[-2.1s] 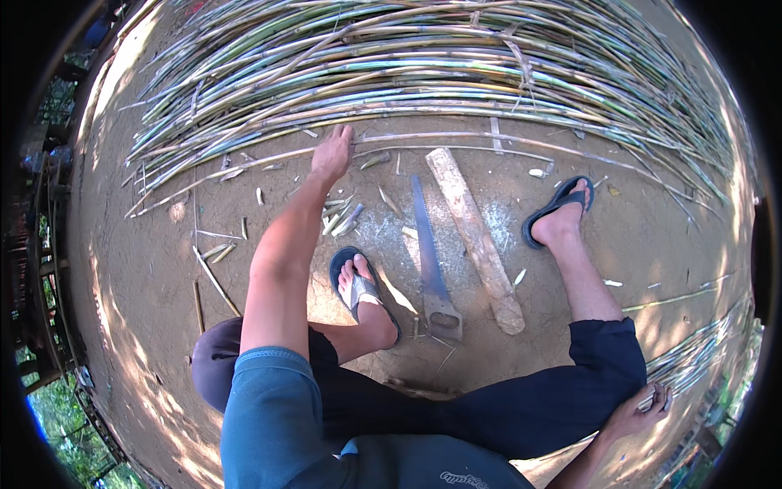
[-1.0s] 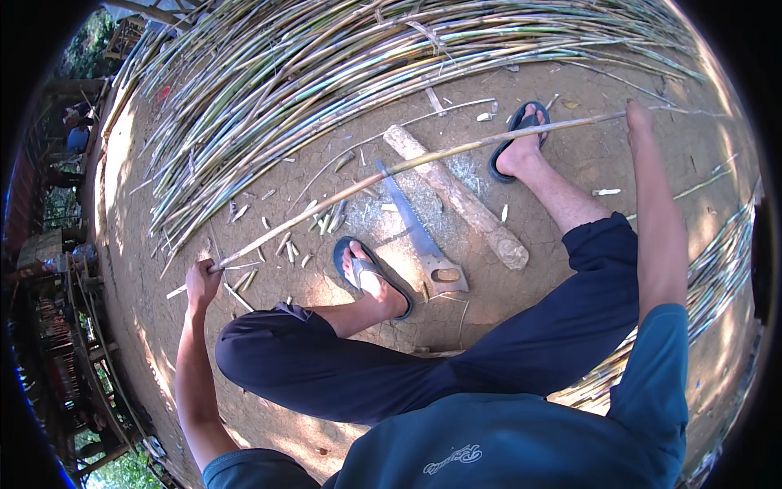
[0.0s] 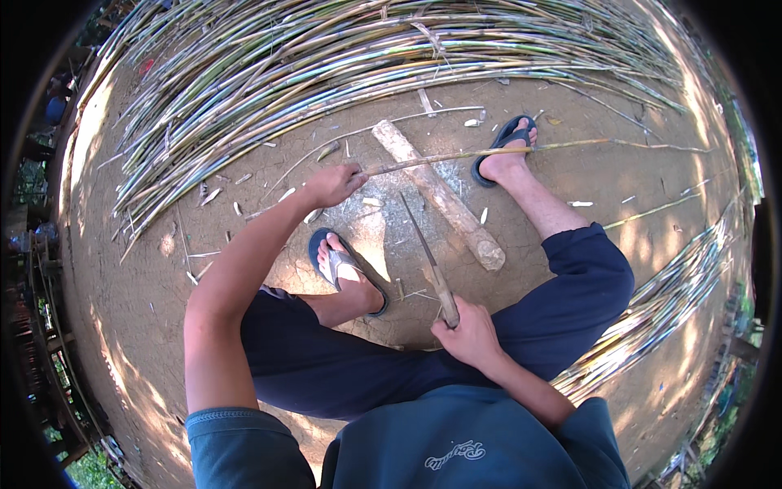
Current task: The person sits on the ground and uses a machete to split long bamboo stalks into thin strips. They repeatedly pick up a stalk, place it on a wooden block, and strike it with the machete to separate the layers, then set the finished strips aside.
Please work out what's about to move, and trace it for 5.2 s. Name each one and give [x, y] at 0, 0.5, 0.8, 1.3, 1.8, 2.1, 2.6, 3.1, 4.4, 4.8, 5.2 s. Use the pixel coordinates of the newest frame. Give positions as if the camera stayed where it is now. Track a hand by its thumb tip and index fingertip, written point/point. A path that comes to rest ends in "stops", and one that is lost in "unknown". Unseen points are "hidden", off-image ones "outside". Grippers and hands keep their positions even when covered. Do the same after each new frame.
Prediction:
hand saw with wooden handle: [431, 262] [439, 247] [415, 234] [413, 231] [406, 237] [406, 227] [411, 226] [412, 236] [415, 189] [420, 222] [422, 238]
thin yellowish bamboo stalk: [477, 153] [494, 162] [487, 178] [476, 168] [471, 159] [461, 157] [452, 158] [450, 158] [452, 156] [431, 162] [432, 161]
left hand: [362, 179]/[352, 179] [381, 187]/[372, 185] [384, 207]/[374, 207] [379, 206]/[364, 205] [373, 207]/[360, 207] [375, 204]/[364, 204] [378, 198]/[370, 201] [373, 196]/[365, 200] [394, 185]/[394, 186] [375, 193]/[375, 195] [377, 195]/[378, 197]
right hand: [438, 321]/[450, 315] [450, 310]/[456, 320] [436, 292]/[431, 296] [424, 292]/[424, 298] [423, 288]/[428, 299] [419, 269]/[433, 295] [434, 258]/[443, 294] [439, 275]/[451, 310] [440, 222]/[454, 252] [451, 258]/[463, 294] [453, 269]/[461, 301]

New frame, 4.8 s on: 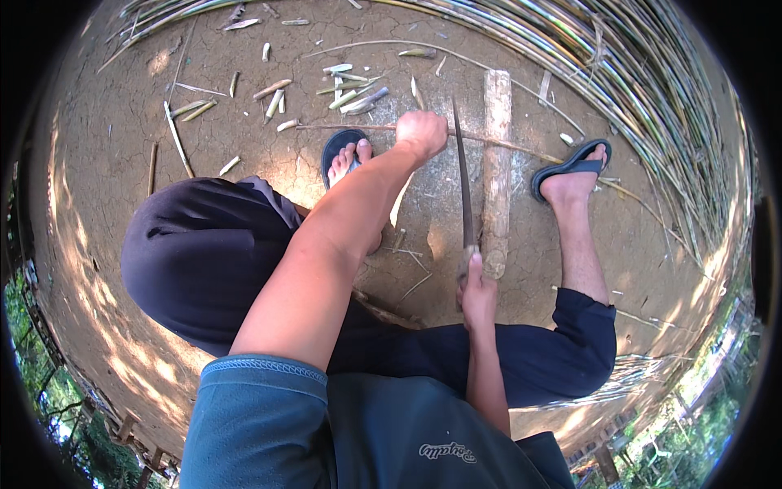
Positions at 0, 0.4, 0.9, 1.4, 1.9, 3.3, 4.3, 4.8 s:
hand saw with wooden handle: [466, 196] [459, 215] [460, 220] [457, 202] [458, 198] [460, 196] [454, 144] [455, 124]
thin yellowish bamboo stalk: [513, 147] [516, 147] [522, 149] [521, 148] [527, 146] [522, 139] [528, 139] [534, 132]
left hand: [437, 131]/[432, 132] [437, 135]/[434, 136] [429, 134]/[425, 136] [428, 134]/[423, 135] [429, 130]/[425, 131] [431, 120]/[427, 122] [432, 116]/[427, 119] [431, 109]/[425, 113]
right hand: [476, 255]/[462, 293] [471, 268]/[459, 301] [468, 273]/[452, 309] [463, 258]/[448, 294] [468, 248]/[451, 284] [469, 251]/[457, 281] [466, 188]/[455, 228] [465, 185]/[456, 228]

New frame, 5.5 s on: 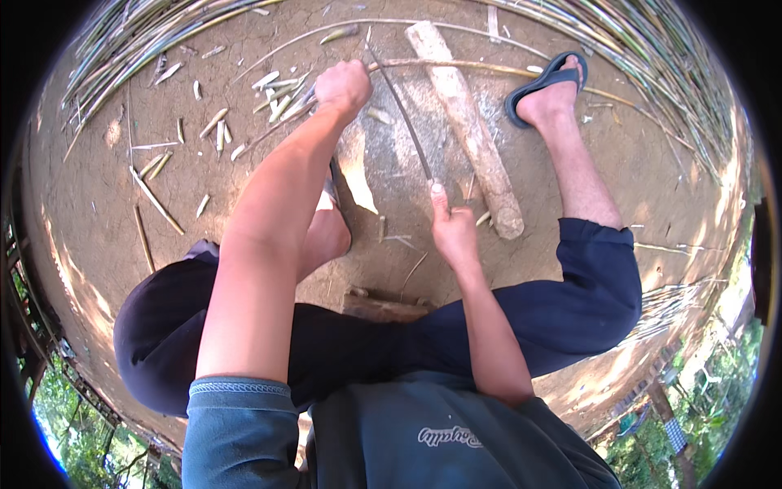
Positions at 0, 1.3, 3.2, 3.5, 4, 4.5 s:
hand saw with wooden handle: [412, 132] [406, 109] [412, 161] stops
thin yellowish bamboo stalk: [484, 66] [500, 71] [693, 342] [620, 402] hidden hidden
left hand: [361, 80]/[357, 83] [372, 89]/[362, 87] [315, 32]/[295, 20] [271, 82]/[261, 71] [262, 91]/[258, 86] [277, 43]/[289, 16]
right hand: [436, 197]/[442, 230] [429, 152]/[446, 203] [648, 323]/[639, 325] [593, 394]/[584, 393] [559, 385]/[548, 401] [656, 298]/[666, 302]

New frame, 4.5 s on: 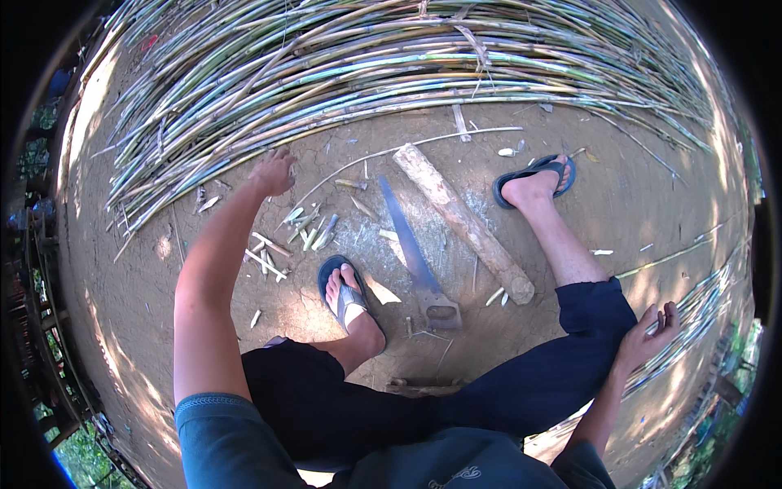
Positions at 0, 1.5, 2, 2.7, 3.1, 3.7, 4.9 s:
thick pale bamboo stalk with frayed end: hidden [493, 157] [329, 174] [340, 177] [393, 209] [532, 231] [468, 167]
left hand: [285, 184]/[288, 158] [220, 292]/[204, 303] [240, 249]/[233, 231] [217, 242]/[207, 242] [202, 262]/[191, 262] [226, 270]/[206, 273] [315, 209]/[314, 197]
right hand: [655, 305]/[668, 302] [629, 204]/[607, 182] [654, 163]/[648, 153] [611, 143]/[593, 133] [566, 162]/[577, 177] [611, 205]/[611, 203] [435, 333]/[438, 321]

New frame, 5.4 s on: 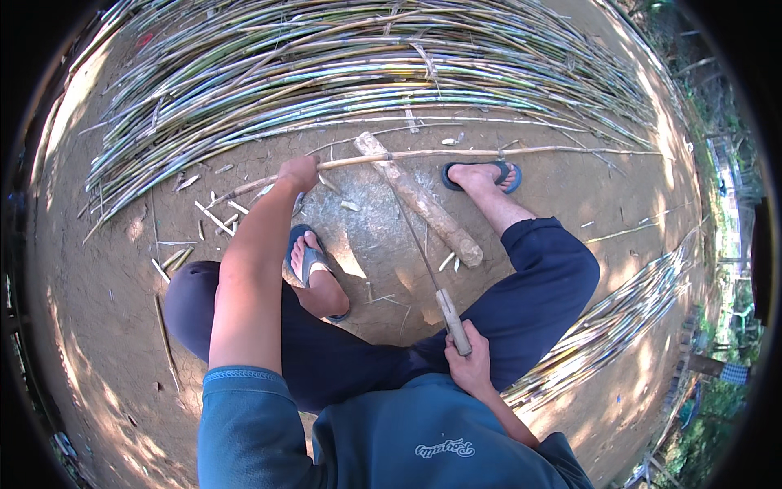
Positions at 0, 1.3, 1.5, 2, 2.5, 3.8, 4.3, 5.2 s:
hand saw with wooden handle: [429, 269] [386, 225] [387, 225] [386, 226] [389, 230] [372, 199] [375, 225] [390, 234]
thick pale bamboo stalk with frayed end: [422, 153] [408, 169] [402, 170] [401, 169] [400, 170] [399, 169] [395, 170] [401, 168]
left hand: [312, 173]/[314, 168] [350, 193]/[341, 192] stops
right hand: [449, 343]/[454, 340] [401, 270]/[408, 277] [405, 273]/[413, 282] [408, 269]/[403, 280] [403, 272]/[412, 289] [391, 246]/[401, 262] [388, 256]/[397, 269] [407, 279]/[417, 295]

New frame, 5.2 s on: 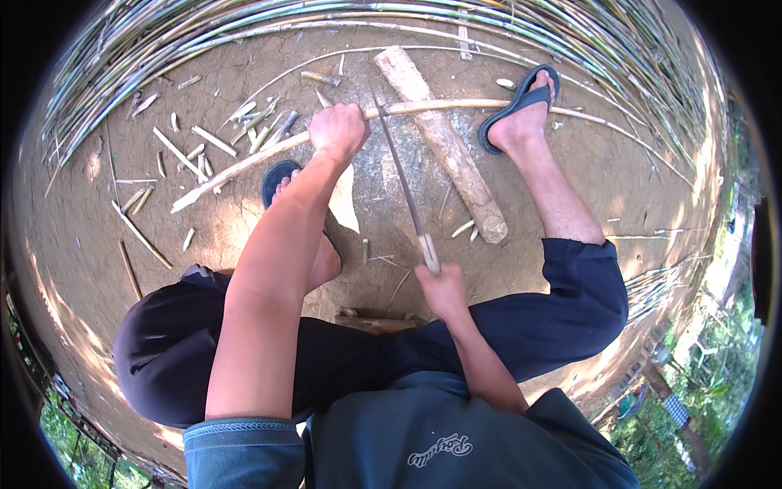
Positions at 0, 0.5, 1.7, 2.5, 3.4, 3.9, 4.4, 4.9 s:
hand saw with wooden handle: [407, 193] [407, 188] [394, 139] [400, 188] [399, 212] [389, 176] [381, 173] [412, 213]
thick pale bamboo stalk with frayed end: [440, 104] [435, 104] [417, 89] [439, 128] [419, 123] [431, 128] [423, 127] [441, 128]
left hand: [360, 118]/[349, 123] [355, 122]/[352, 126] [356, 104]/[352, 110] [355, 140]/[352, 140] [349, 140]/[342, 139] [351, 147]/[343, 148] [355, 143]/[349, 143] [360, 141]/[354, 140]
right hand: [417, 261]/[424, 280] [418, 251]/[425, 269] [415, 203]/[420, 220] [409, 253]/[413, 268] [423, 284]/[430, 303] [402, 247]/[414, 257] [407, 238]/[417, 251] [419, 271]/[426, 282]

